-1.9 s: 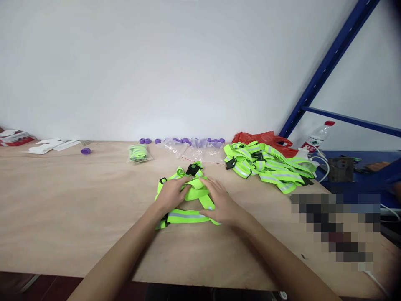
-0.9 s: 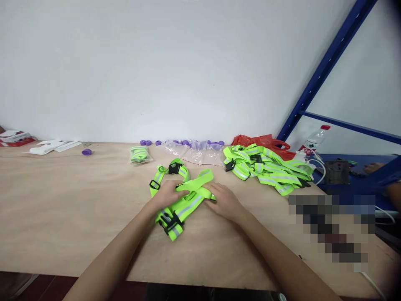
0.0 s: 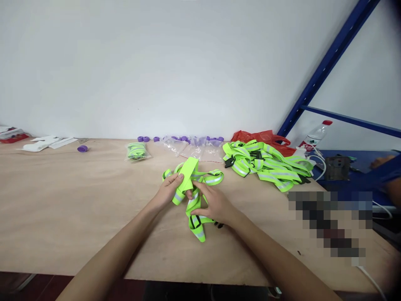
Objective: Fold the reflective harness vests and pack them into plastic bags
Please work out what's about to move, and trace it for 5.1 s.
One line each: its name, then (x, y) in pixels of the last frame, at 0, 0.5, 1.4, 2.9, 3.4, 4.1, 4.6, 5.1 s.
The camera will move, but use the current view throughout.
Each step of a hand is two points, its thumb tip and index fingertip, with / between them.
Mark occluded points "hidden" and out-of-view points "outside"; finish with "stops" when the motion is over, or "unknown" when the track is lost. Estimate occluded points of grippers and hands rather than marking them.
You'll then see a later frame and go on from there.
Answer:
neon green reflective harness vest: (191, 192) (197, 192) (210, 199) (206, 179) (201, 179) (199, 184) (194, 179) (194, 175)
left hand: (187, 175)/(189, 186) (186, 181)/(189, 171) (196, 195)/(200, 188) (176, 178)/(183, 164) (177, 177)/(176, 162) (169, 163)/(178, 162) (158, 159)/(161, 149) (165, 166)/(168, 163)
right hand: (191, 210)/(191, 184) (199, 201)/(201, 188) (207, 191)/(203, 190) (230, 171)/(231, 168) (225, 174)/(225, 172) (220, 177)/(218, 170) (225, 177)/(226, 166) (245, 170)/(244, 165)

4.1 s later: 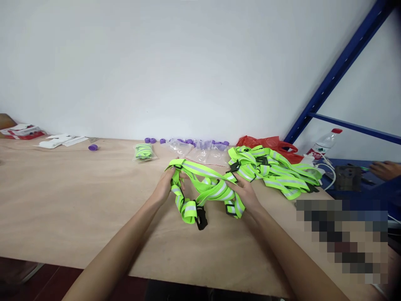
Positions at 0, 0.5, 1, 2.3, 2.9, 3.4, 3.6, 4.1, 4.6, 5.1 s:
neon green reflective harness vest: (204, 187) (200, 181) (200, 178) (192, 176) (206, 169) (207, 176) (199, 183) (192, 204) (182, 203) (183, 194)
left hand: (177, 165)/(184, 164) (166, 161)/(168, 151) (172, 168)/(175, 165) (186, 191)/(187, 175) (173, 182)/(171, 170) (177, 190)/(176, 192) (195, 208)/(191, 210) (203, 201)/(211, 186) (192, 183)/(191, 178) (176, 168)/(174, 175)
right hand: (226, 181)/(223, 173) (231, 181)/(232, 171) (251, 175)/(250, 170) (231, 179)/(230, 176) (282, 167)/(291, 169) (287, 169)/(288, 168) (253, 170)/(256, 167) (213, 197)/(207, 194) (186, 255)/(184, 230) (201, 208)/(200, 205)

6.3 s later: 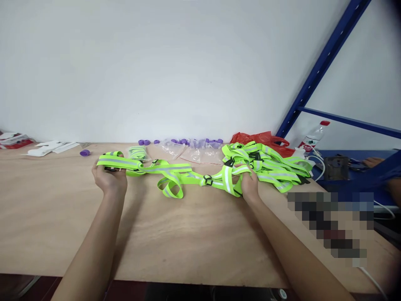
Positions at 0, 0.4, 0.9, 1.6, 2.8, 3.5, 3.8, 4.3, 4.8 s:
neon green reflective harness vest: (177, 174) (179, 178) (180, 180) (182, 181) (186, 183) (202, 179) (192, 173) (189, 169) (216, 192)
left hand: (112, 158)/(106, 154) (128, 167)/(137, 162) (148, 178)/(139, 188) (172, 172)/(173, 178) (160, 163)/(171, 163) (162, 169)/(157, 178) (115, 155)/(113, 171) (98, 149)/(97, 164) (22, 136)/(7, 84)
right hand: (241, 172)/(233, 166) (228, 185)/(222, 172) (229, 185)/(221, 172) (222, 190)/(213, 182) (205, 204)/(206, 199) (246, 160)/(249, 168) (253, 158)/(255, 164) (284, 153)/(286, 149) outside

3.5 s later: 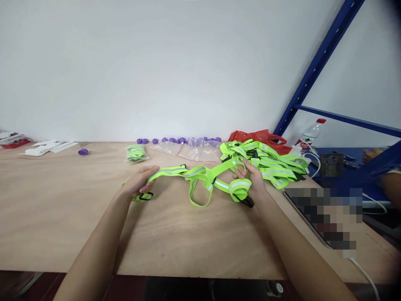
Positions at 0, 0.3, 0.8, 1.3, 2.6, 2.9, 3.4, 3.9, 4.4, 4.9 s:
neon green reflective harness vest: (199, 176) (189, 170) (186, 166) (209, 185) (201, 196) (200, 193) (200, 185) (203, 193) (204, 187) (208, 183)
left hand: (160, 166)/(155, 176) (112, 153)/(111, 169) (95, 147)/(95, 162) (19, 133)/(3, 82) (204, 190)/(198, 195) (202, 182)/(195, 190) (196, 181)/(199, 182) unknown
right hand: (242, 157)/(245, 165) (249, 155)/(252, 161) (279, 150)/(282, 146) outside (206, 191)/(202, 187) (200, 196)/(197, 190) (209, 181)/(208, 180) (210, 191)/(206, 183) (220, 176)/(220, 169) (227, 171)/(228, 165)

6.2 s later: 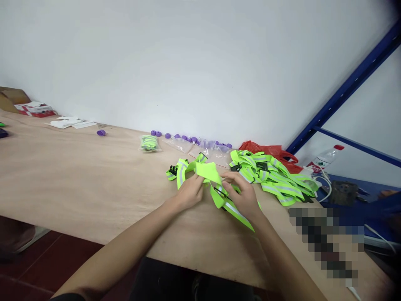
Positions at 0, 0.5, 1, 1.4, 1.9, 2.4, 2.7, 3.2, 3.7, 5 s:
neon green reflective harness vest: (210, 180) (209, 181) (195, 188) (201, 201) (207, 204) (227, 186) (233, 190) (230, 196) (217, 200) (201, 208)
left hand: (203, 184)/(211, 177) (201, 184)/(211, 166) (208, 180)/(210, 164) (211, 187)/(212, 163) (220, 212)/(229, 183) (192, 171)/(200, 183) (195, 173)/(198, 164) (194, 167)/(197, 158) (192, 163)/(192, 158) (208, 172)/(201, 185)
right hand: (220, 183)/(218, 178) (210, 186)/(212, 186) (201, 193)/(190, 186) (215, 183)/(213, 162) (229, 177)/(225, 170) (284, 159)/(292, 160) (302, 162)/(308, 165) (292, 163)/(284, 159) (264, 166)/(253, 160) (208, 195)/(207, 182)

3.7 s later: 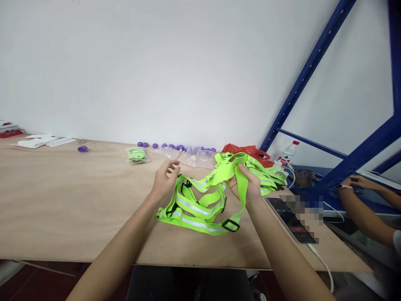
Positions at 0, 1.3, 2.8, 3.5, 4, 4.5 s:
neon green reflective harness vest: (206, 196) (193, 209) (202, 213) (209, 198) (212, 169) (151, 165)
left hand: (181, 169)/(181, 164) (196, 175)/(191, 187) (210, 193)/(206, 193) (214, 151)/(209, 156) (181, 60)/(169, 79) (195, 34)/(199, 26)
right hand: (237, 163)/(230, 159) (198, 196)/(196, 184) (207, 181)/(198, 183) (224, 176)/(228, 176) (230, 183)/(228, 182) (218, 192)/(214, 187)

